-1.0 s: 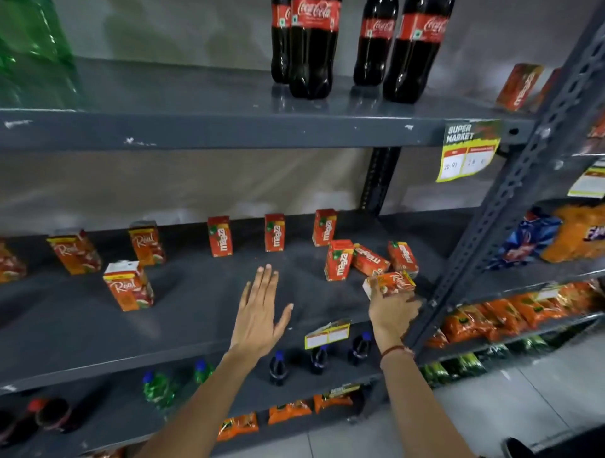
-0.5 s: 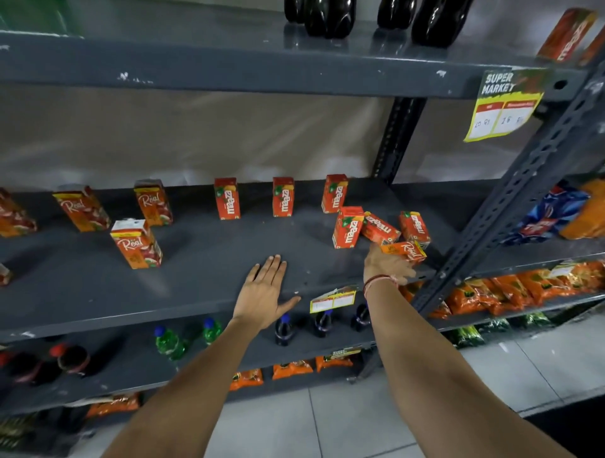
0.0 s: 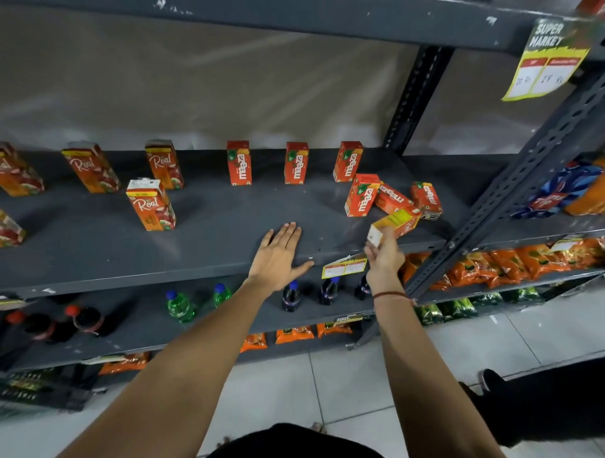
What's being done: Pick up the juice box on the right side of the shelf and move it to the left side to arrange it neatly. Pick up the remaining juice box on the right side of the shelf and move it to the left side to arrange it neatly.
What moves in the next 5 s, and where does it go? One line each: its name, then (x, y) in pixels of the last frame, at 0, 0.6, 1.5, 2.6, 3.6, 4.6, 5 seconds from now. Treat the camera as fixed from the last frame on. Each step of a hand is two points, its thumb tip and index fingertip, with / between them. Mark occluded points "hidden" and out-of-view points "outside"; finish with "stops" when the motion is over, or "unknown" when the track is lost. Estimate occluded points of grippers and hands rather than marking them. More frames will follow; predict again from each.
orange Real juice box: (394, 225) (188, 229) (96, 209) (80, 211) stops
red Maaza juice box: (392, 199) (392, 199) (392, 199) (388, 197) (326, 190) (318, 192) (318, 192)
left hand: (311, 257)/(296, 223) (111, 275)/(100, 259) (78, 285)/(62, 262) (314, 244)/(296, 221) (324, 255)/(288, 221) stops
right hand: (378, 227)/(378, 235) (153, 253)/(177, 246) (72, 238)/(107, 218) (381, 210)/(410, 190) (309, 195)/(331, 192) (414, 208)/(453, 204) (413, 206)/(425, 215)

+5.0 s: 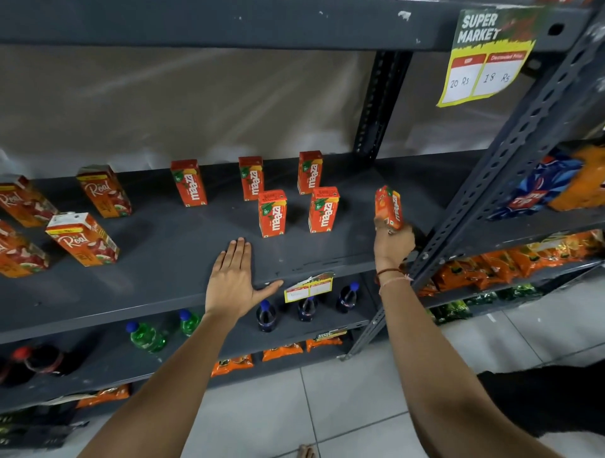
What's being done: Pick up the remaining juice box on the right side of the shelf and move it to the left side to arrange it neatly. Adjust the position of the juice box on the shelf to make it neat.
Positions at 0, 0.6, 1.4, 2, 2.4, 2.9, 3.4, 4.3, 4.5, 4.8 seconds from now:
orange Real juice box: (17, 252) (17, 252) (17, 252) (17, 252) (17, 252) (17, 252) (17, 252) (26, 250) stops
red Maaza juice box: (272, 212) (272, 212) (272, 212) (267, 215) (260, 218) stops
red Maaza juice box: (389, 209) (248, 228) (192, 221) (188, 223) stops
red Maaza juice box: (323, 210) (323, 210) (323, 210) (323, 210) (323, 210) (323, 210) (324, 211) (299, 211) stops
left hand: (280, 280)/(243, 246) (213, 289)/(184, 255) (186, 275)/(164, 262) (211, 242)/(183, 246) (210, 243)/(181, 249) (209, 244)/(179, 248) (209, 244)/(181, 247) (41, 266)/(6, 271) (40, 265)/(9, 276) (40, 271)/(9, 277)
right hand: (378, 218)/(393, 226) (222, 238)/(252, 223) (223, 243)/(246, 235) (252, 231)/(277, 225) (243, 233)/(272, 223) (291, 234)/(323, 231) (306, 230)/(330, 227) (67, 264)/(112, 250) (74, 259)/(111, 249) (75, 263)/(111, 250)

